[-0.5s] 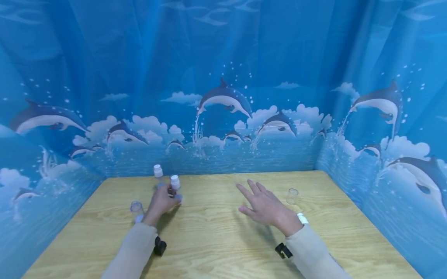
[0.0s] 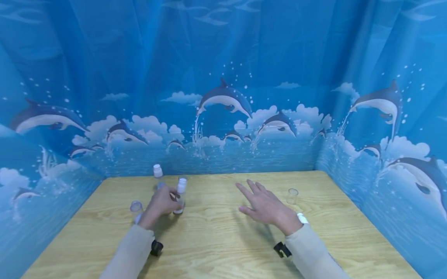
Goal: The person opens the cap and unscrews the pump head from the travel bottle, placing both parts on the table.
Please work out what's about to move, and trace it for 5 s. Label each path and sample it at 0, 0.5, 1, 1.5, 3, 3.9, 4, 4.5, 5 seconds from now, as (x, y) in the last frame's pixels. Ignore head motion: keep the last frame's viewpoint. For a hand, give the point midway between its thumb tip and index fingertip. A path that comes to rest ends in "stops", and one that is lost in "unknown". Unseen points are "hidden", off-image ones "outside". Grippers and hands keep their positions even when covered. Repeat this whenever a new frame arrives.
clear travel bottle body: (180, 204) (185, 209) (195, 217) (201, 224) (206, 226) stops
clear plastic cap: (182, 184) (194, 190) (211, 205) (219, 215) (223, 219) stops
white pump head: (182, 186) (192, 193) (208, 207) (216, 216) (221, 220) stops
left hand: (180, 203) (183, 213) (194, 222) (200, 230) (206, 231) stops
right hand: (237, 196) (237, 198) (232, 200) (230, 204) (224, 210) (220, 219) (220, 221) (218, 225) (218, 225)

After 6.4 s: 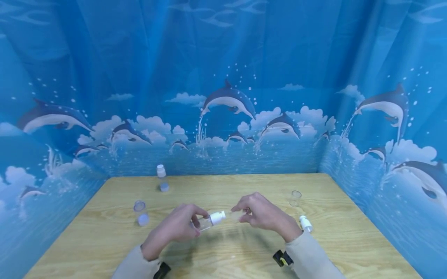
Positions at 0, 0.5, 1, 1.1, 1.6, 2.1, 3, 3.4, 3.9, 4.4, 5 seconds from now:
clear plastic cap: (237, 216) (238, 219) (239, 220) (239, 220) (243, 218) (252, 213) (262, 204) (265, 203) stops
right hand: (235, 217) (236, 219) (238, 220) (238, 220) (242, 218) (252, 212) (262, 204) (265, 201) (266, 200) (265, 201) (264, 203)

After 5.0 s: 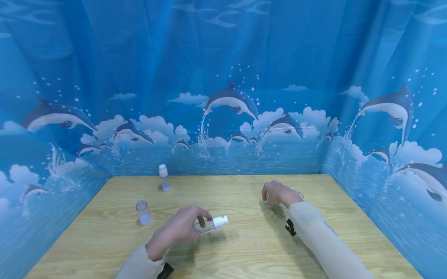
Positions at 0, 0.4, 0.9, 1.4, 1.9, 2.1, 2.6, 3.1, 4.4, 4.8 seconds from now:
right hand: (266, 204) (265, 204) (265, 205) (266, 203) (257, 196) (252, 198) (238, 211) (231, 218) (223, 226) (222, 227)

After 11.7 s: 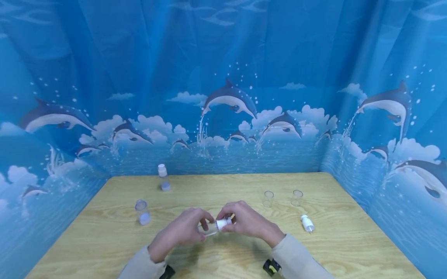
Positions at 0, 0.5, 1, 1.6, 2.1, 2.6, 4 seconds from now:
right hand: (218, 227) (218, 227) (219, 226) (218, 225) (219, 223) (220, 222) (219, 218)

